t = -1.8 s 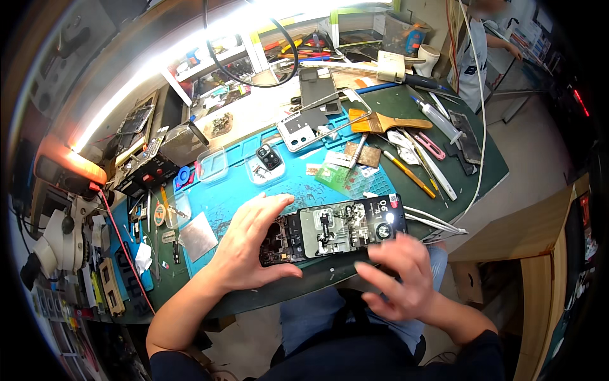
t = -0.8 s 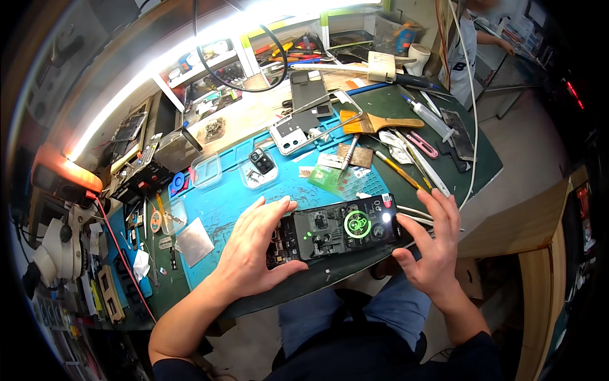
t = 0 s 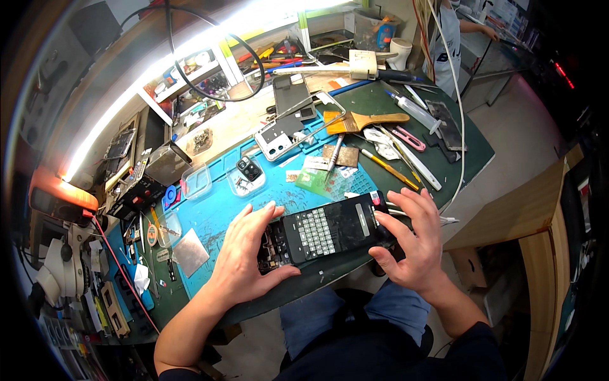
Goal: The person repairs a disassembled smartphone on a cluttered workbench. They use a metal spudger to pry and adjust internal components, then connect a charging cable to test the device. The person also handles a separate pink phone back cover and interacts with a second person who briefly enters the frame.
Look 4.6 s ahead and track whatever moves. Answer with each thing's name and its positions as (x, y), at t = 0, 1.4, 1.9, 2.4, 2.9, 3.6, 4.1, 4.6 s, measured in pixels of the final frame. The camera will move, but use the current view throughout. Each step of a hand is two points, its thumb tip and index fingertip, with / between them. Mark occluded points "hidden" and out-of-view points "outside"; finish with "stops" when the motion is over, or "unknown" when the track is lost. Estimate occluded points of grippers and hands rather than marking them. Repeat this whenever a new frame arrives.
black disassembled smartphone: (325, 231) hidden (314, 226) (307, 226) (303, 225) (309, 226) (311, 226) (304, 231)
right hand: (369, 249)/(381, 216) (341, 268)/(338, 260) (342, 269)/(339, 260) (351, 271)/(349, 261) (373, 266)/(395, 248) (360, 264)/(360, 253) (366, 266)/(368, 252) (331, 251)/(312, 190)

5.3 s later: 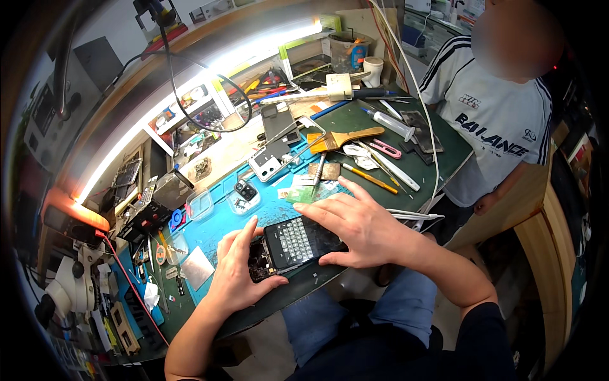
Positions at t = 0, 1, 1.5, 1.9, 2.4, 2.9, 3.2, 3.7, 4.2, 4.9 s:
black disassembled smartphone: (304, 241) (284, 248) (281, 246) (280, 243) (274, 270) (271, 226) (264, 136) (299, 152) stops
left hand: (283, 283)/(251, 218) (253, 288)/(231, 218) (247, 280)/(224, 214) (256, 289)/(212, 215) (228, 251)/(274, 226) (228, 208)/(290, 171) (250, 148)/(279, 104) (286, 166)/(316, 137) (283, 162)/(317, 134) (259, 151)/(324, 129)
right hand: (324, 261)/(298, 204) (306, 267)/(274, 220) (309, 266)/(273, 217) (309, 251)/(271, 210) (294, 316)/(260, 335) (300, 209)/(253, 251) (349, 146)/(367, 92) (308, 203)/(317, 146) (315, 200)/(328, 148) (358, 191)/(359, 168)

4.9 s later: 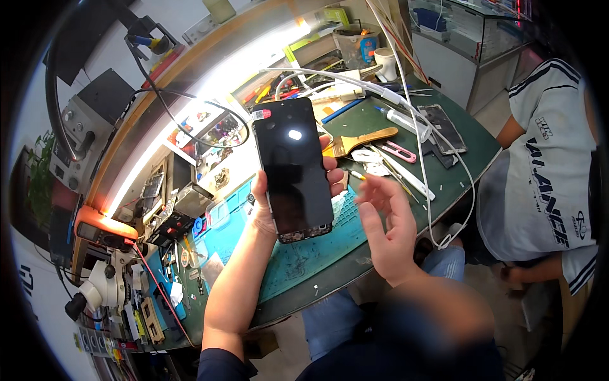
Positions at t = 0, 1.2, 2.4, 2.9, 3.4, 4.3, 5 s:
black disassembled smartphone: (293, 170) (281, 185) (313, 189) (313, 189) (313, 184) (317, 187) (320, 187)
left hand: (245, 176)/(322, 139) (225, 183)/(303, 148) (279, 200)/(336, 164) (280, 197)/(339, 162) (285, 202)/(345, 159) (288, 202)/(347, 162) unknown
right hand: (355, 207)/(357, 181) (315, 204)/(299, 201) (333, 237)/(332, 192) (337, 257)/(333, 208) (317, 274)/(316, 232) (344, 264)/(362, 267) (344, 252)/(362, 260)

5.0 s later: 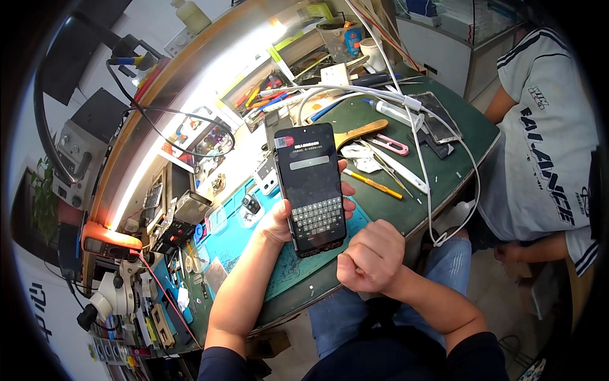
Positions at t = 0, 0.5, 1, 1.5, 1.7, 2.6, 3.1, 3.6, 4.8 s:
right hand: (338, 252)/(357, 260) (336, 251)/(354, 258) (338, 241)/(338, 212) (345, 242)/(337, 218) (347, 243)/(338, 220) (344, 255)/(356, 262) (320, 261)/(317, 228) (337, 275)/(336, 246) (342, 246)/(338, 221)

